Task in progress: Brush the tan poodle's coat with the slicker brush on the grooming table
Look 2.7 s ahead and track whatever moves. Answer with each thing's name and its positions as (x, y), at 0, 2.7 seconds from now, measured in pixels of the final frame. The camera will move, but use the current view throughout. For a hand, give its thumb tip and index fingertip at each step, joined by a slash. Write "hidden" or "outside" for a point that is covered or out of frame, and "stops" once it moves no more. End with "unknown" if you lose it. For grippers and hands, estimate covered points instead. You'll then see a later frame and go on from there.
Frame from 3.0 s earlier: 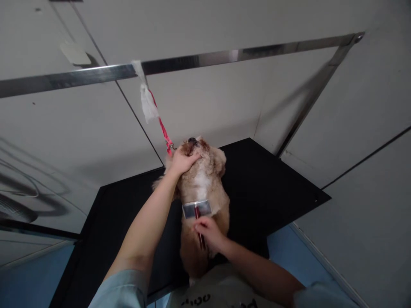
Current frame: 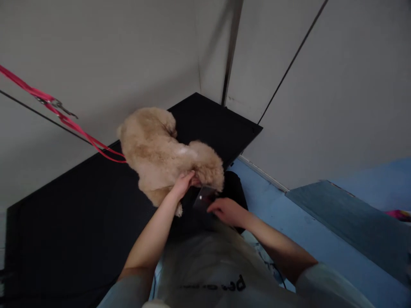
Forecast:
right hand: (219, 211)/(210, 213) (207, 216)/(202, 213)

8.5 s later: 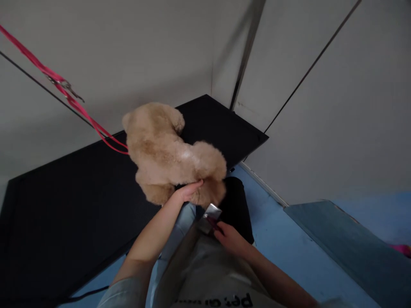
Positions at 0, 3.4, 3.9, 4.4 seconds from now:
slicker brush with red handle: (211, 221) (205, 223) (208, 204) (207, 217)
left hand: (203, 182)/(210, 189) (205, 186)/(210, 188) (201, 184)/(207, 188) (200, 178)/(205, 181)
right hand: (214, 225)/(213, 229) (201, 224)/(203, 228) (205, 219)/(205, 223) (207, 220)/(206, 226)

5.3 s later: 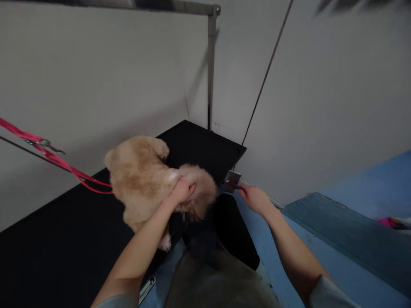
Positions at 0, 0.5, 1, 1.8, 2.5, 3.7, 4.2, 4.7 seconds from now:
slicker brush with red handle: (234, 183) (224, 205) (187, 244) (187, 256) (186, 270) (194, 221) (187, 271) (181, 250)
left hand: (195, 184)/(194, 184) (191, 177)/(191, 180) (196, 176)/(192, 182) (200, 178)/(197, 185) (203, 187)/(205, 181) (185, 206)/(185, 207) unknown
right hand: (234, 194)/(233, 194) (228, 208)/(226, 212) (189, 246)/(191, 248) unknown

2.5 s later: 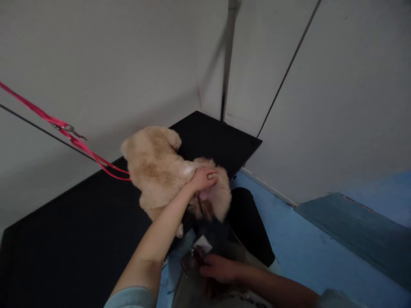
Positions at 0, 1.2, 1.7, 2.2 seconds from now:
slicker brush with red handle: (198, 256) (206, 212) (199, 258) (193, 238)
left hand: (216, 178)/(218, 172) (197, 197)/(197, 198) unknown
right hand: (200, 263)/(202, 264) (201, 234)/(203, 236) (199, 257)/(201, 262) (194, 238)/(196, 240)

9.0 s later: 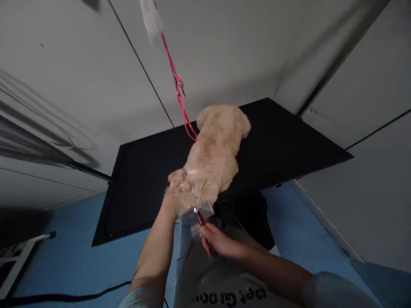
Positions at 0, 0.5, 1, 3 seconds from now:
slicker brush with red handle: (200, 221) (201, 231) (202, 217) (215, 209)
right hand: (201, 227)/(203, 236) (203, 231)/(205, 243) (205, 224)/(204, 234) (221, 218)/(222, 226)

